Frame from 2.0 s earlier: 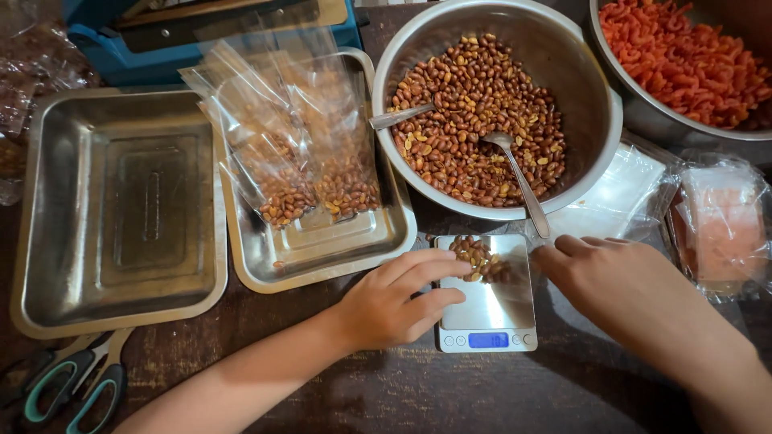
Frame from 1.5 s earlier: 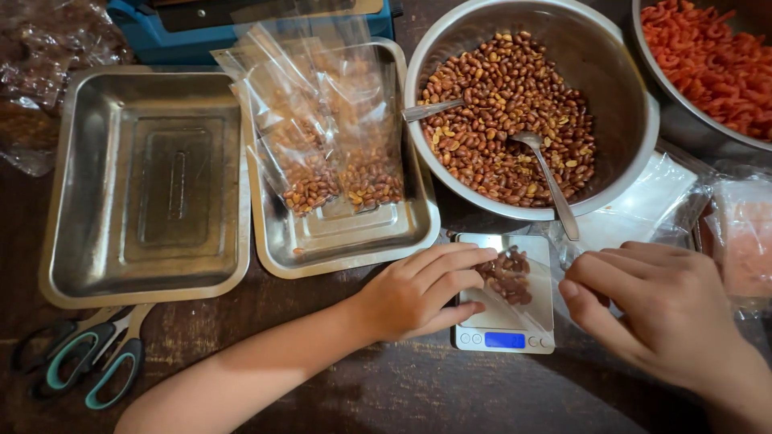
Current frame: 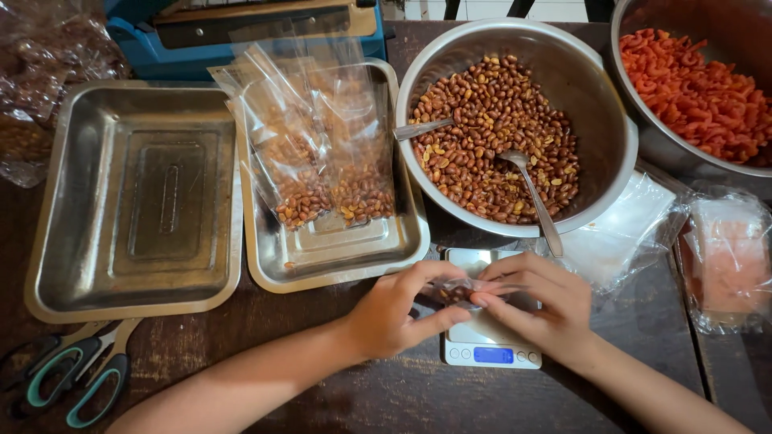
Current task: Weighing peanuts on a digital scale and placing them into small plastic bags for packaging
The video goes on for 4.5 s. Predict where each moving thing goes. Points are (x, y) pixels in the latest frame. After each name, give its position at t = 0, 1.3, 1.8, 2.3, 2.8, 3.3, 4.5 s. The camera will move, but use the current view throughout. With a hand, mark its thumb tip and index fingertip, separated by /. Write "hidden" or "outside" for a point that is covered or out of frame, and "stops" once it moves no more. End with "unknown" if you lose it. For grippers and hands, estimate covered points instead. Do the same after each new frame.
small clear plastic bag of peanuts: (464, 292) (468, 298) (476, 294) (484, 295) (480, 284) (488, 284) (478, 274)
left hand: (463, 320)/(462, 275) (463, 301)/(467, 287) (456, 293)/(473, 282) (450, 296)/(463, 293) (436, 289)/(466, 288) (447, 294)/(470, 281) (456, 295)/(462, 279)
right hand: (475, 298)/(480, 289) (481, 300)/(476, 288) (487, 292)/(482, 280) (494, 294)/(485, 280) (507, 288)/(491, 281) (505, 304)/(487, 266) (479, 293)/(483, 261)

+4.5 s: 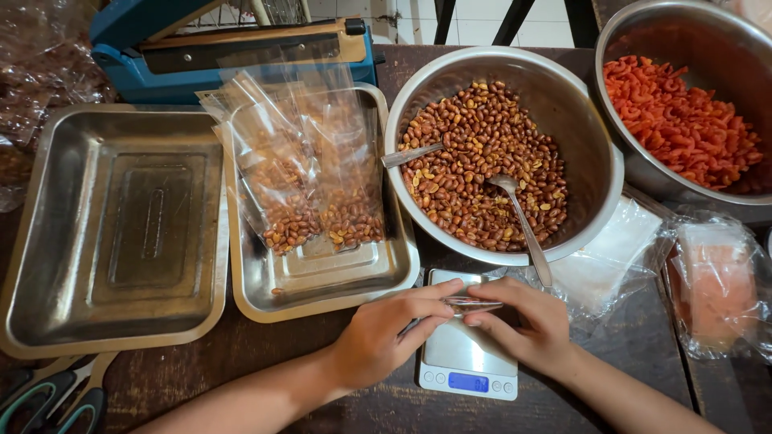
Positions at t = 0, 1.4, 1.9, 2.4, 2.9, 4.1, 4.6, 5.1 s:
small clear plastic bag of peanuts: (468, 304) (471, 316) (471, 314) (473, 314) (436, 286) (282, 210) (285, 186) (281, 201)
left hand: (446, 326)/(451, 312) (445, 329)/(454, 306) (447, 332)/(456, 304) (450, 342)/(436, 308) (411, 283)/(416, 279) (270, 263)/(300, 260) (277, 238)/(294, 222) (284, 242)/(297, 238)
right hand: (470, 322)/(473, 289) (464, 328)/(464, 301) (464, 324)/(464, 299) (494, 323)/(480, 297) (513, 334)/(483, 277) (501, 320)/(479, 281) (500, 318)/(479, 281) (496, 327)/(475, 286)

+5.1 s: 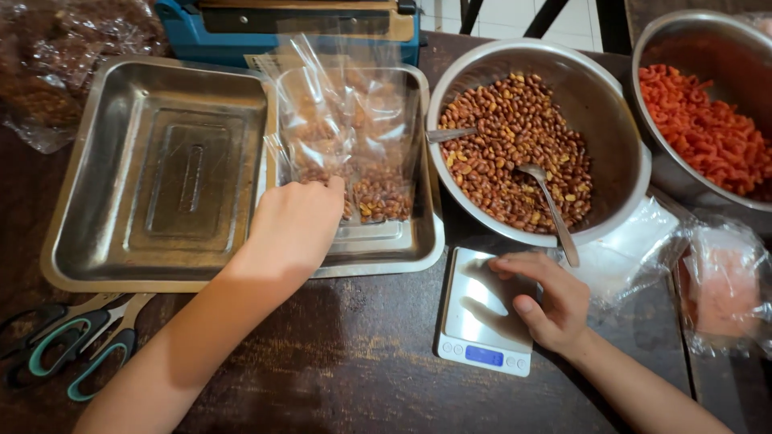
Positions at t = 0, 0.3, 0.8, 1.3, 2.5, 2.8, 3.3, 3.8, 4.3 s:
small clear plastic bag: hidden hidden hidden hidden (631, 300) (622, 315) (524, 253) (469, 208) (472, 209)
left hand: (314, 210)/(326, 208) (381, 253)/(381, 240) (514, 343)/(492, 327) (571, 277)/(569, 288) (583, 285)/(601, 294) (600, 305)/(587, 309) (488, 256)/(520, 227) (444, 201)/(479, 158) (441, 198)/(465, 162)
right hand: (520, 301)/(500, 264) (497, 309)/(488, 287) (567, 337)/(543, 318) (632, 289)/(621, 293) (649, 308)/(640, 301) (663, 320)/(653, 312) (547, 265)/(556, 250) (479, 198)/(515, 187) (496, 211)/(513, 207)

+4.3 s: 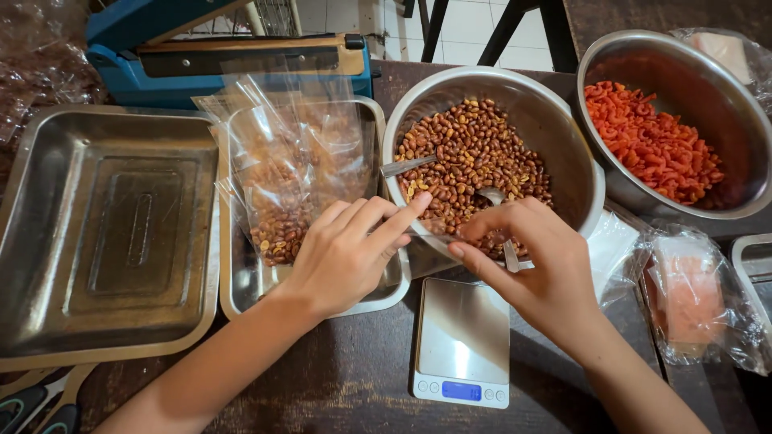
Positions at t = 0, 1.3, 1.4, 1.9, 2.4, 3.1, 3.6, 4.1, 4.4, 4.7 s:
small clear plastic bag: (432, 245) (426, 236) (428, 240) (429, 236) (429, 236) (422, 218) (424, 222) stops
long metal spoon: (505, 235) (505, 235) (505, 235) (505, 235) (505, 235) (505, 235) (495, 229) (527, 180) (546, 187) (555, 190)
left hand: (404, 232)/(422, 198) (409, 237)/(420, 200) (412, 244)/(425, 207) (431, 266)/(422, 214) (423, 239)/(418, 226) (409, 222)/(408, 210) (408, 220)/(406, 218) (414, 229)/(404, 229) stops
right hand: (454, 248)/(470, 243) (448, 256)/(441, 234) (444, 263)/(436, 239) (449, 246)/(439, 242) (455, 249)/(437, 233) (497, 296)/(467, 228) (505, 289)/(470, 246) (532, 185)/(522, 178) (560, 165)/(545, 152) (573, 169)/(550, 155)

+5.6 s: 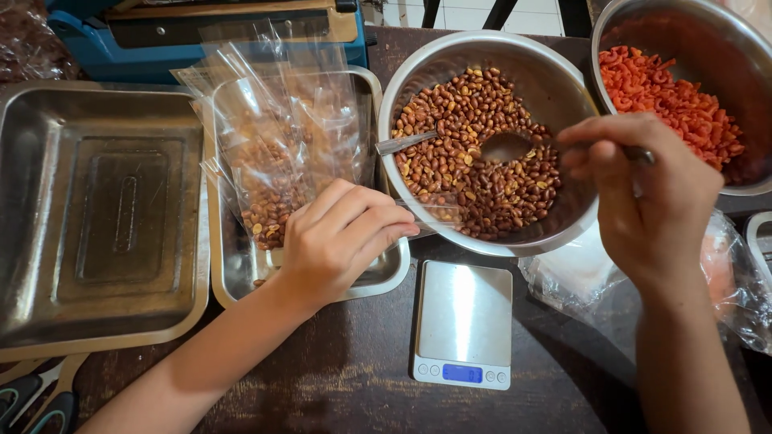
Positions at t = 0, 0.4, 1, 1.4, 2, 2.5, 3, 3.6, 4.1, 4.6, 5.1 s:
long metal spoon: (555, 148) (527, 126) (523, 152) (507, 177) (466, 176) (472, 183) (500, 191) (534, 143) (546, 148) (541, 161) (579, 146)
right hand: (601, 136)/(577, 135) (541, 143)/(522, 136) (542, 149)/(534, 155) (533, 177)/(521, 177) (497, 194)/(458, 199) (480, 200)/(467, 189) (504, 190)/(484, 177) (561, 130)/(557, 133) (584, 134)/(577, 139) (552, 126)/(547, 137) (645, 86)/(634, 90)

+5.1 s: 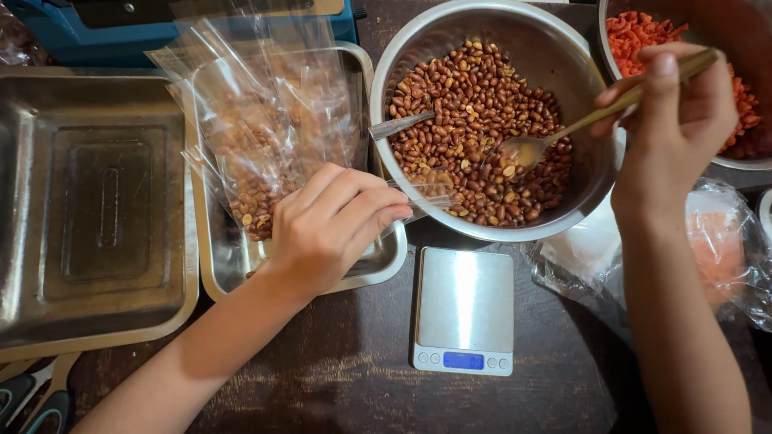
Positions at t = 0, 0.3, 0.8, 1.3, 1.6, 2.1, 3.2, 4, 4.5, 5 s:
small clear plastic bag: (421, 195) (424, 196) (441, 223) (490, 310) (494, 304) (495, 307) (482, 315) (490, 313) (488, 311) (477, 306)
long metal spoon: (585, 122) (584, 125) (622, 154) (629, 255) (644, 265) (617, 288) (582, 320) (655, 279) (589, 208) (563, 206)
spoonful of peanuts: (507, 160) (511, 160) (527, 163) (548, 263) (565, 282) (537, 311) (485, 310) (475, 304) (471, 308) (454, 304)
left hand: (410, 201)/(399, 196) (415, 206)/(401, 196) (431, 236)/(425, 223) (488, 344)/(485, 324) (482, 331)/(486, 305) (480, 322)/(487, 296) (478, 324)/(495, 292) (466, 313)/(486, 277) (465, 315)/(485, 280) (442, 365)/(453, 358)
right hand: (659, 52)/(647, 58) (680, 54)/(664, 55) (771, 106)/(760, 98) (759, 227)/(747, 220) outside/(757, 224) (721, 248)/(704, 244) (651, 371)/(680, 351) outside (667, 246)/(654, 233) (640, 218)/(623, 214)

